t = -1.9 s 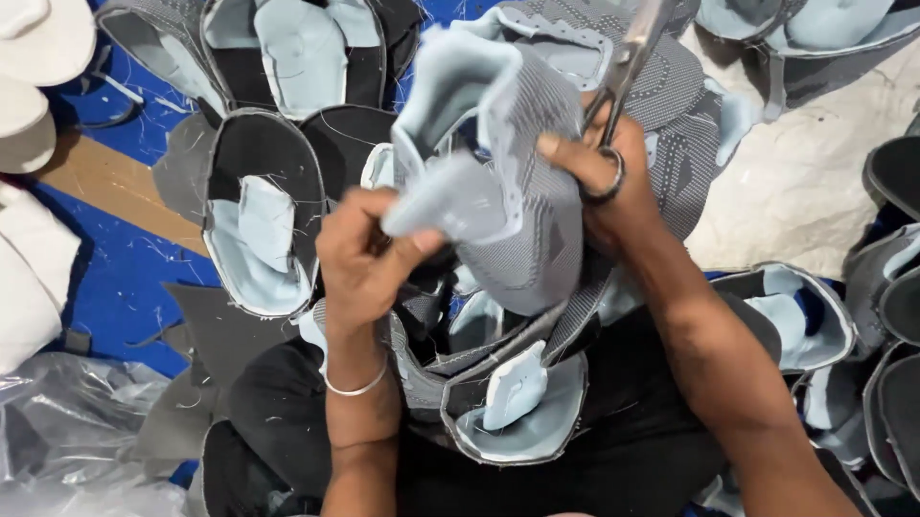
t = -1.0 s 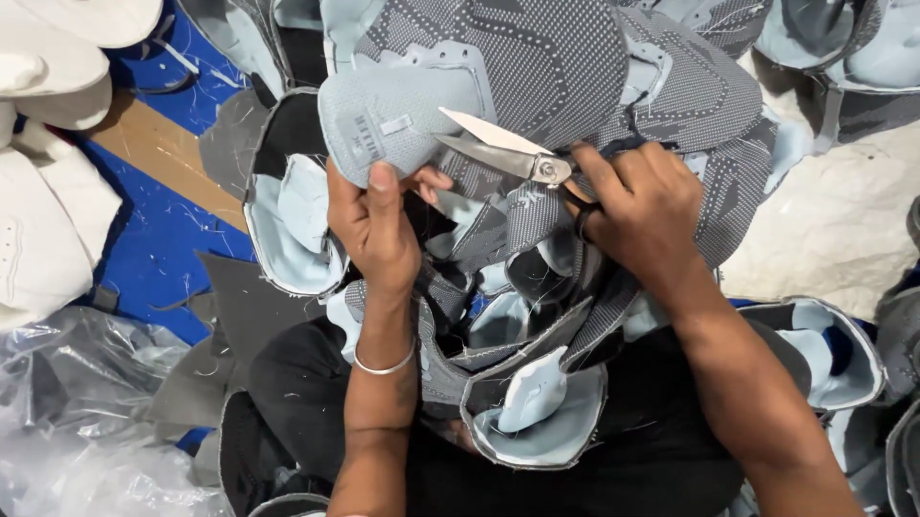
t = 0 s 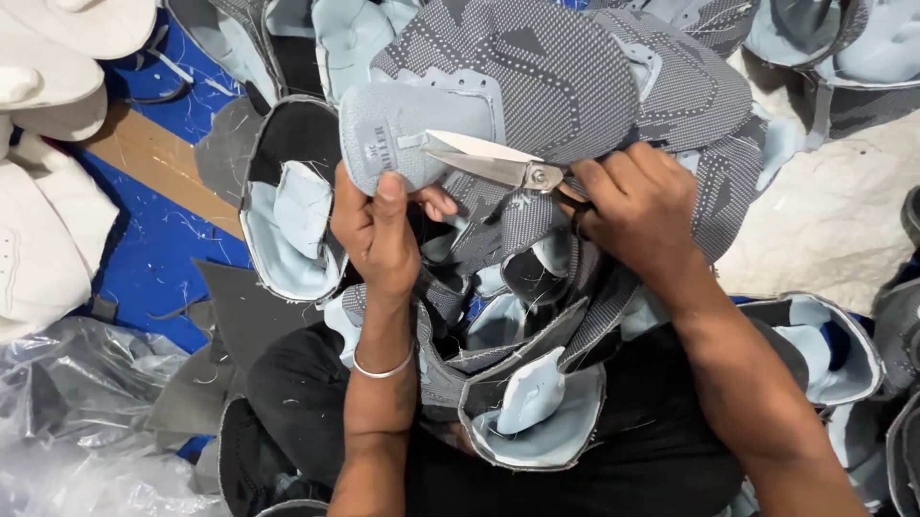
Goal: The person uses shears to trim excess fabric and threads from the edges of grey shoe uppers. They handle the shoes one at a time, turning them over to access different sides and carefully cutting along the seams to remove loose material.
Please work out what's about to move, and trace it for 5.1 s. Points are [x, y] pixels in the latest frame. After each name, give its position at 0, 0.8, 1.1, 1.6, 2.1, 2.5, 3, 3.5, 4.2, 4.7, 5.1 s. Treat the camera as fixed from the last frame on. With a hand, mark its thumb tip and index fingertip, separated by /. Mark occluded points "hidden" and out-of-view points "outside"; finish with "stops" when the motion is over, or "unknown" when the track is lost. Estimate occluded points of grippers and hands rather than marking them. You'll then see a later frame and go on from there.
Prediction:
metal shears with black handles: [535, 177] [533, 176] [532, 171] [532, 182] [534, 183] [587, 159] [536, 189] [526, 191] [564, 192] [542, 239] [539, 244]
grey knit shoe upper with light blue tongue: [486, 89] [494, 80] [492, 76] [491, 85] [494, 97] [502, 91] [500, 92] [503, 107] [540, 105] [471, 72] [475, 73]
left hand: [386, 181]/[397, 153] [396, 180]/[408, 144] [406, 181]/[418, 148] [414, 179]/[417, 162] [418, 177]/[422, 163] [414, 179]/[420, 164] [428, 177]/[430, 161] [409, 180]/[417, 162] [418, 162]/[447, 139] [378, 200]/[391, 155] [376, 204]/[387, 152]
right hand: [565, 193]/[581, 173] [554, 194]/[577, 174] [561, 179]/[573, 169] [540, 209]/[570, 170] [553, 205]/[565, 192] [555, 206]/[596, 189] [532, 230]/[568, 186] [557, 205]/[570, 195] [569, 269]/[552, 255] [606, 297]/[574, 303] [600, 299]/[570, 308]

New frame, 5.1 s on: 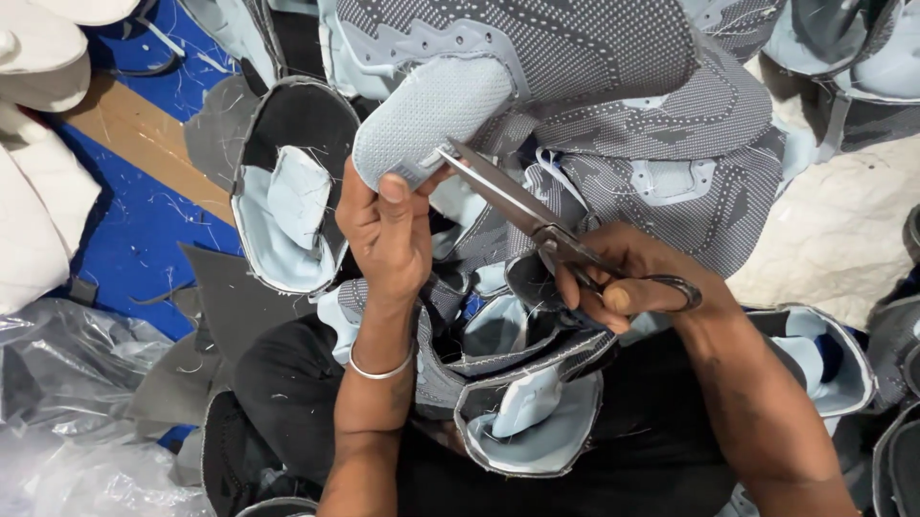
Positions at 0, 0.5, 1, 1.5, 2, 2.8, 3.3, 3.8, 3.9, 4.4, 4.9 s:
metal shears with black handles: [553, 238] [554, 238] [565, 234] [560, 200] [552, 209] [577, 212] [566, 212] [575, 225] [576, 225] [582, 224] [552, 211]
grey knit shoe upper with light blue tongue: [503, 50] [512, 56] [558, 68] [513, 64] [514, 98] [511, 106] [511, 104] [509, 113] [511, 113] [511, 116] [511, 105]
left hand: [386, 185]/[399, 129] [387, 187]/[405, 135] [395, 178]/[431, 135] [398, 176]/[419, 157] [387, 191]/[418, 157] [380, 188]/[406, 151] [391, 177]/[414, 146] [403, 178]/[414, 147] [403, 178]/[414, 147] [401, 180]/[418, 147] [376, 169]/[409, 148]
right hand: [618, 299]/[578, 305] [624, 293]/[581, 300] [628, 296]/[583, 284] [549, 235]/[589, 190] [543, 240]/[583, 201] [582, 235]/[620, 212] [565, 245]/[598, 201] [587, 267]/[619, 229] [591, 267]/[621, 230] [591, 265]/[621, 227] [554, 236]/[585, 211]

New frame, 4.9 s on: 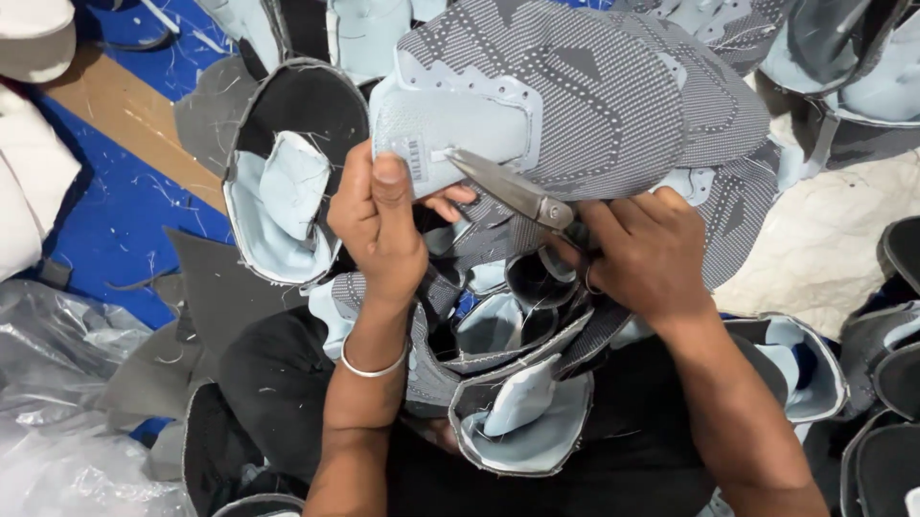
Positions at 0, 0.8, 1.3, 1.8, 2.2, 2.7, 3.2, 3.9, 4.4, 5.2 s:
metal shears with black handles: [552, 213] [561, 217] [579, 217] [647, 143] [667, 121] [650, 119] [641, 120] [570, 188] [566, 203] [641, 154]
grey knit shoe upper with light blue tongue: [525, 103] [522, 105] [516, 104] [549, 118] [545, 125] [539, 124] [531, 122] [520, 64] [507, 119] [525, 101]
left hand: [385, 160]/[416, 141] [394, 168]/[419, 140] [393, 170]/[417, 145] [470, 166]/[449, 99] [483, 153]/[456, 98] [481, 157]/[500, 130] [469, 160]/[480, 147] [421, 145]/[360, 89] [392, 144]/[362, 117] [510, 160]/[490, 151]
right hand: [553, 237]/[586, 214] [556, 248]/[597, 215] [554, 242]/[596, 211] [592, 188]/[626, 184] [614, 163]/[624, 169] [600, 171]/[612, 177] [595, 175]/[609, 177] [564, 225]/[597, 189] [578, 229]/[604, 201] [581, 232]/[593, 197]

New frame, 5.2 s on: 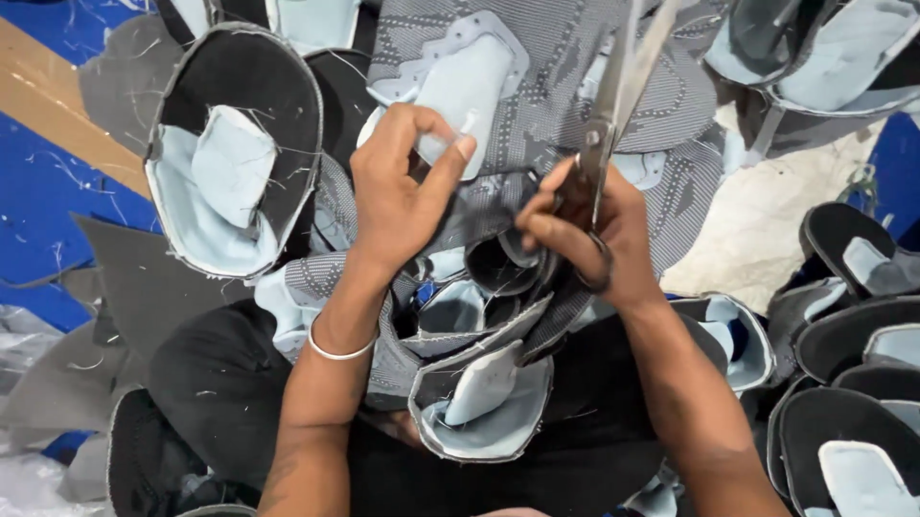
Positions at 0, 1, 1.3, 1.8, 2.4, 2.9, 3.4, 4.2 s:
metal shears with black handles: [597, 141] [520, 206] [510, 207] [505, 202] [707, 91] [689, 99] [527, 170] [588, 139]
grey knit shoe upper with light blue tongue: [482, 79] [469, 56] [472, 55] [477, 56] [578, 108] [528, 116] [371, 51] [405, 77]
left hand: [465, 143]/[444, 132] [412, 113]/[408, 112] [407, 107]/[403, 110] [410, 113]/[406, 115] [481, 207]/[504, 158] [435, 138]/[445, 112] [373, 151]/[337, 149] [421, 156]/[391, 147]
right hand: [538, 220]/[549, 184] [579, 233]/[535, 265] [570, 237]/[522, 264] [567, 235]/[518, 260] [629, 170]/[626, 96] [617, 186]/[630, 141] [518, 196]/[557, 153] [586, 169]/[609, 151]

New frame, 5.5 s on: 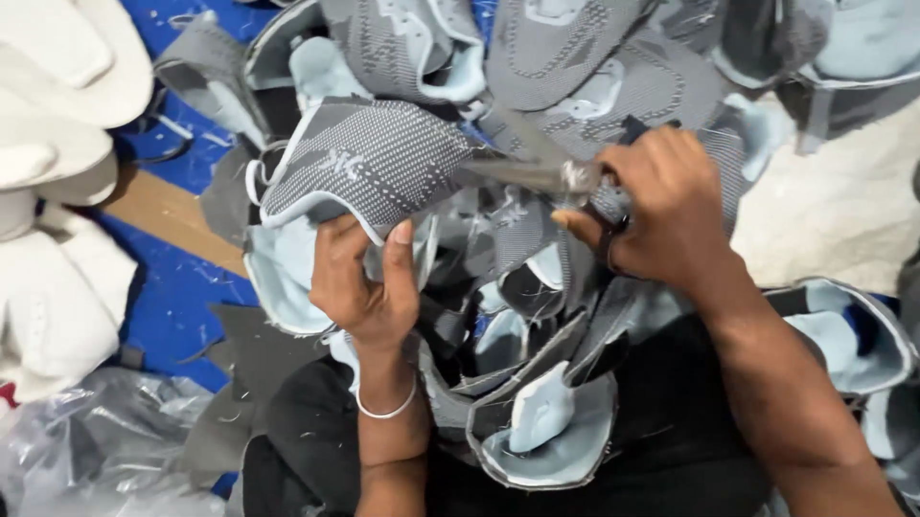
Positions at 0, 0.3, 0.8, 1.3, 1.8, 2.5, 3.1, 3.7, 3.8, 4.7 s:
metal shears with black handles: [576, 178] [559, 176] [575, 176] [553, 183] [567, 168] [677, 148] [641, 140] [658, 123] [666, 119] [655, 92]
grey knit shoe upper with light blue tongue: [377, 169] [383, 171] [388, 170] [380, 164] [390, 165] [533, 156] [560, 246] [512, 210] [514, 204] [564, 228]
left hand: [401, 220]/[380, 222] [415, 226]/[394, 226] [412, 228]/[391, 228] [408, 221]/[386, 224] [414, 222]/[393, 222] [420, 200]/[424, 169] [470, 244]/[475, 260] [459, 215]/[428, 198] [456, 215]/[424, 203] [466, 231]/[480, 216]
right hand: [552, 212]/[605, 164] [534, 213]/[585, 174] [548, 214]/[585, 184] [538, 217]/[581, 178] [559, 207]/[591, 186] [618, 191]/[621, 172] [574, 190]/[604, 135] [577, 214]/[573, 157] [583, 210]/[578, 156] [613, 176]/[616, 147]

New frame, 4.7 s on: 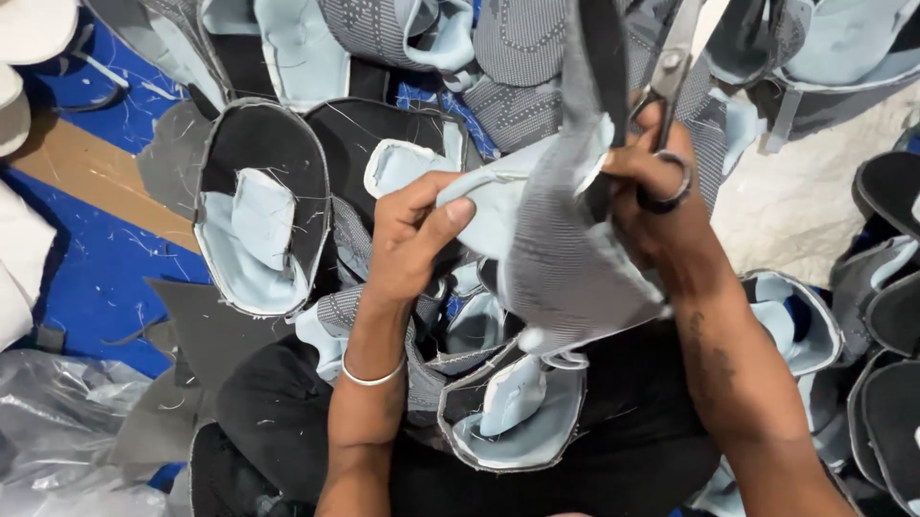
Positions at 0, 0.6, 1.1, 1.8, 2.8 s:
metal shears with black handles: [670, 69] [500, 209] [533, 214] [712, 107] [531, 95]
grey knit shoe upper with light blue tongue: [568, 208] [418, 57] [445, 103] [614, 72] outside
left hand: [467, 206]/[481, 191] [340, 160]/[342, 151] [338, 176]/[356, 158] [503, 228]/[502, 173] outside
right hand: [621, 156]/[624, 127] [540, 231]/[535, 182] [541, 216]/[546, 208] [590, 190]/[624, 131] [495, 138]/[497, 128]

